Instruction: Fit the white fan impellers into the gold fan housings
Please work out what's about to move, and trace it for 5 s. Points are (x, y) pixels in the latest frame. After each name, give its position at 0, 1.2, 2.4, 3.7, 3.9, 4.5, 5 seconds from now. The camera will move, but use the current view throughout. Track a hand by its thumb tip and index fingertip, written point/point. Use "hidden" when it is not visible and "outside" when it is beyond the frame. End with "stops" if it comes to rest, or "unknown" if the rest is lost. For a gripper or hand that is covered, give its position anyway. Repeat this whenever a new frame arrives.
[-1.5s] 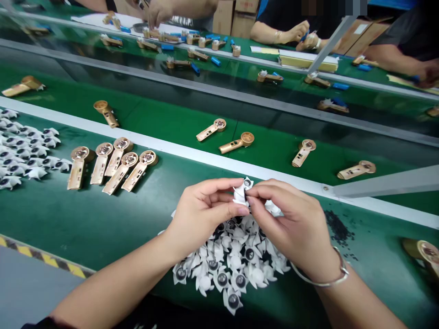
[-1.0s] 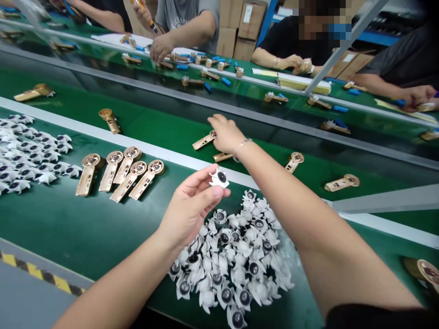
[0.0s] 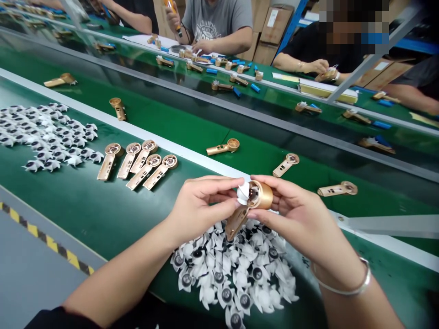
gold fan housing: (250, 205) (132, 118) stops
gold fan housing: (286, 164) (286, 164) (286, 164) (223, 132) (232, 144) (253, 190) (250, 193)
white fan impeller: hidden (204, 202) (249, 222) (231, 187) (224, 181) (232, 190) (230, 192)
left hand: (236, 204)/(248, 183) (209, 201)/(205, 197) (255, 235)/(257, 221) (239, 202)/(240, 175) (230, 191)/(231, 168) (243, 200)/(241, 187) (242, 202)/(238, 196)
right hand: (249, 217)/(251, 179) (290, 177)/(294, 176) (260, 225)/(256, 229) (217, 141)/(221, 143) (236, 160)/(233, 162) (271, 217)/(260, 190) (272, 215)/(257, 195)

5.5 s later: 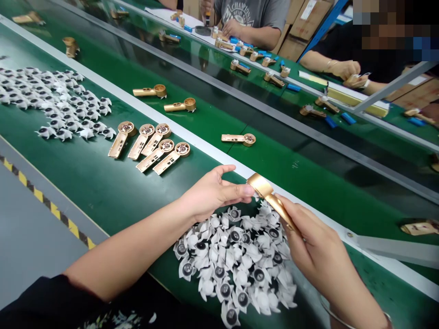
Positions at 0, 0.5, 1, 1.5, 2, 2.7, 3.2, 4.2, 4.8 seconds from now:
gold fan housing: (270, 196) (210, 114) stops
gold fan housing: (239, 139) (239, 139) (239, 139) (239, 139) (239, 139) (239, 139) (239, 139) (168, 93) (179, 165)
white fan impeller: hidden (239, 210) (240, 194) (236, 193) (237, 185) (260, 196) (261, 201) (207, 164) (247, 230)
left hand: (257, 189)/(240, 169) (247, 210)/(244, 198) (247, 201)/(240, 190) (238, 199)/(237, 189) (240, 193)/(236, 186) (262, 205)/(257, 193) (263, 207)/(258, 197) (216, 175)/(208, 155) (248, 242)/(249, 227)
right hand: (286, 225)/(274, 200) (300, 190)/(306, 166) (329, 287)/(321, 278) (317, 280)/(313, 281) (318, 274)/(315, 275) (322, 284)/(315, 276) (326, 275)/(323, 276) (175, 105)/(175, 98) (226, 159)/(222, 137)

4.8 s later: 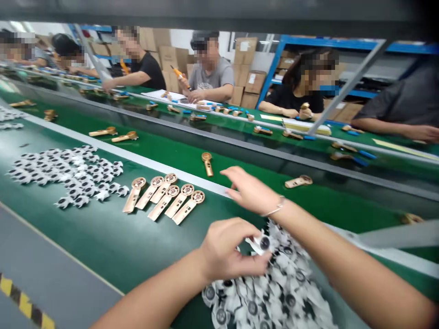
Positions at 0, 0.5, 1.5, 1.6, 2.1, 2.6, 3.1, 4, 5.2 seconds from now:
gold fan housing: (298, 182) (298, 182) (298, 182) (298, 182) (298, 182) (298, 182) (298, 182) (257, 206) (248, 209)
white fan impeller: (261, 243) (239, 205) (250, 210) (254, 215) (251, 220) (253, 221) (246, 212) (239, 199) (243, 206)
left hand: (265, 254)/(261, 239) (240, 212)/(240, 201) (255, 219)/(246, 209) (258, 224)/(250, 213) (258, 229)/(257, 213) (258, 228)/(259, 212) (252, 217)/(252, 207) (242, 206)/(239, 191) (239, 221)/(244, 190)
right hand: (228, 192)/(221, 176) (365, 299)/(355, 294) (347, 267)/(336, 276) unknown

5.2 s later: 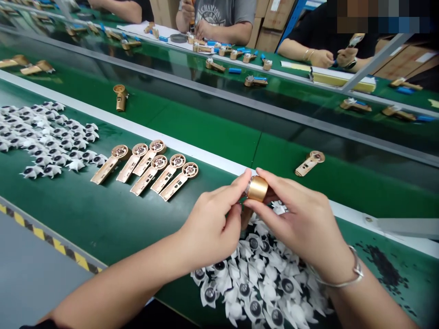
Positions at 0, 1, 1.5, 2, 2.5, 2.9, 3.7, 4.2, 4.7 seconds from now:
gold fan housing: (254, 194) (156, 108) stops
gold fan housing: (309, 163) (309, 163) (309, 163) (309, 163) (309, 163) (309, 163) (309, 163) (256, 156) (260, 183)
white fan impeller: hidden (244, 208) (242, 204) (239, 197) (261, 209) (279, 221) (254, 186) (231, 169) (240, 180)
left hand: (240, 208)/(251, 168) (249, 218)/(248, 202) (251, 213)/(244, 200) (243, 204)/(243, 193) (265, 218)/(262, 200) (276, 237)/(285, 209) (253, 189)/(252, 172) (239, 178)/(236, 161) (245, 190)/(243, 169)
right hand: (254, 201)/(255, 172) (362, 282)/(352, 272) (352, 273)/(344, 268) (371, 324)/(358, 311) (361, 294)/(357, 301) (294, 231)/(291, 236) (253, 146)/(255, 142) (247, 168)/(246, 167) (250, 196)/(250, 190)

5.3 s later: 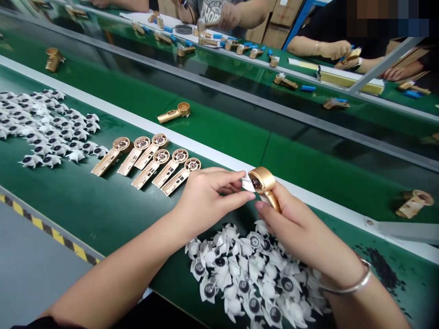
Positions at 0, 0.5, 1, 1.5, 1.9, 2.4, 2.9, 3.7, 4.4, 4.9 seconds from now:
gold fan housing: (265, 187) (265, 190) (265, 195) (322, 164) stops
gold fan housing: (414, 203) (414, 203) (414, 203) (414, 203) (414, 203) (414, 203) (414, 203) (312, 165) (260, 191) (256, 194)
white fan impeller: hidden hidden hidden (241, 224) (235, 202) (263, 210) (280, 222) (256, 197) (257, 189) (255, 188)
left hand: (254, 195)/(254, 176) (259, 200)/(258, 182) (258, 201)/(246, 170) (250, 226)/(248, 214) (245, 215)/(235, 198) (273, 225)/(263, 205) (288, 247)/(287, 211) (264, 207)/(255, 183) (266, 198)/(260, 180) (262, 199)/(260, 177)
right hand: (256, 200)/(253, 194) (262, 206)/(260, 194) (257, 207)/(259, 201) (328, 181)/(328, 181) (366, 285)/(356, 278) (354, 265)/(352, 272) (293, 228)/(290, 232) (327, 149)/(336, 148) (276, 209)/(268, 193) (275, 214)/(264, 195)

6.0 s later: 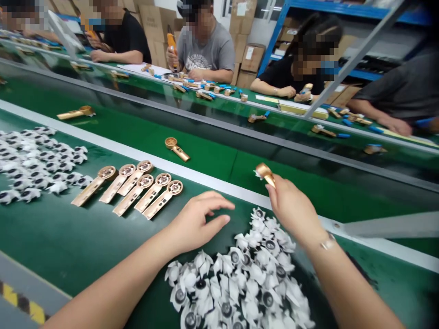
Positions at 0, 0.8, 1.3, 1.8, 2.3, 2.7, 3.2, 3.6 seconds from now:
gold fan housing: (163, 198) (163, 198) (163, 198) (163, 198) (163, 198) (163, 198) (192, 183) (228, 224)
gold fan housing: (266, 175) (239, 173) stops
white fan impeller: hidden hidden (217, 211) (230, 208) (231, 213) (219, 204) (196, 197) (223, 202)
right hand: (265, 188)/(264, 181) (332, 285)/(320, 276) (302, 246)/(299, 247) (240, 208)/(234, 213) (238, 210)/(235, 218) (221, 184)/(213, 180) (198, 192)/(188, 187) (241, 224)/(235, 203)

